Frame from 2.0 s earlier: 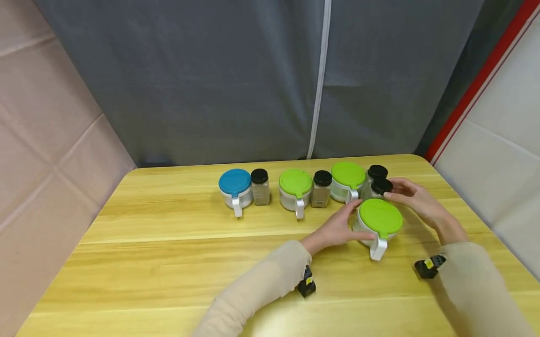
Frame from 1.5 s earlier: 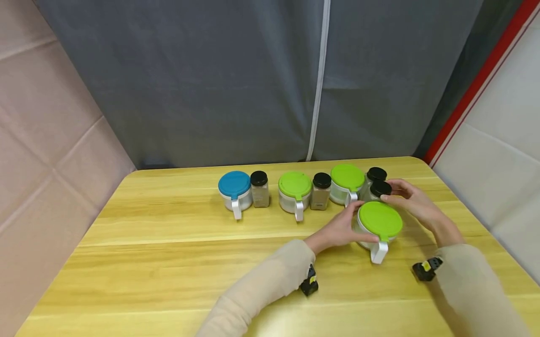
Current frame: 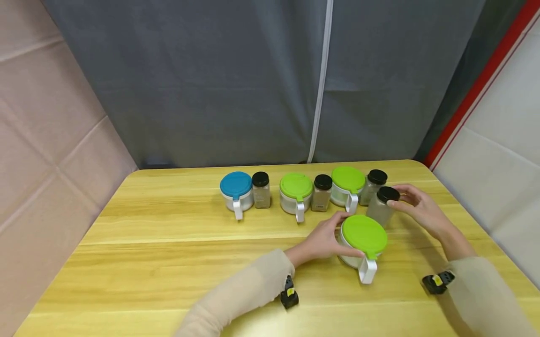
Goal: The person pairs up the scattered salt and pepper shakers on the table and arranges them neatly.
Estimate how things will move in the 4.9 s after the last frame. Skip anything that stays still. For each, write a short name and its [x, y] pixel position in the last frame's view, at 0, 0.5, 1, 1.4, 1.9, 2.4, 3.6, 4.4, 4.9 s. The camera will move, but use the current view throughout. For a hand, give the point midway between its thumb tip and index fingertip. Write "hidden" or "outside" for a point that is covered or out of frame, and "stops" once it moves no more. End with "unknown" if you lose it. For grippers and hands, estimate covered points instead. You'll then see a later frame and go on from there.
white seasoning pot with green lid: [362, 242] [343, 244] [311, 242] [283, 240] [256, 237] [233, 235] stops
glass shaker with black cap: [383, 206] [384, 213] [376, 219] [362, 225] [340, 231] [316, 234] [272, 231] [259, 230] [259, 230]
left hand: [359, 235] [339, 238] [306, 236] [278, 234] [250, 232] [227, 231] [222, 227] stops
right hand: [392, 196] [395, 202] [386, 209] [372, 214] [347, 221] [320, 225] [272, 223] [258, 223] [258, 223]

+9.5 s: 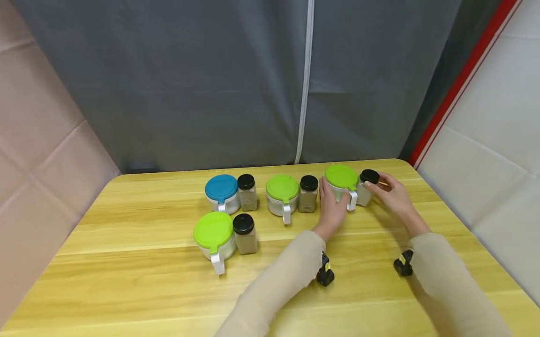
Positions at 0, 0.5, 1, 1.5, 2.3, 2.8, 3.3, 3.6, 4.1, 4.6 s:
white seasoning pot with green lid: [341, 183] [341, 183] [344, 186] [346, 190] [349, 199] [350, 208] [340, 221] [330, 231] [311, 241] [300, 242]
glass shaker with black cap: [365, 187] [366, 187] [370, 189] [373, 194] [377, 203] [381, 207] [375, 212] [368, 218] [349, 229] [333, 236]
left hand: [335, 182] [337, 180] [343, 183] [348, 186] [350, 194] [352, 203] [342, 215] [330, 225] [311, 235] [301, 236]
right hand: [374, 177] [374, 178] [377, 180] [380, 185] [384, 194] [388, 198] [383, 204] [375, 209] [356, 219] [337, 228]

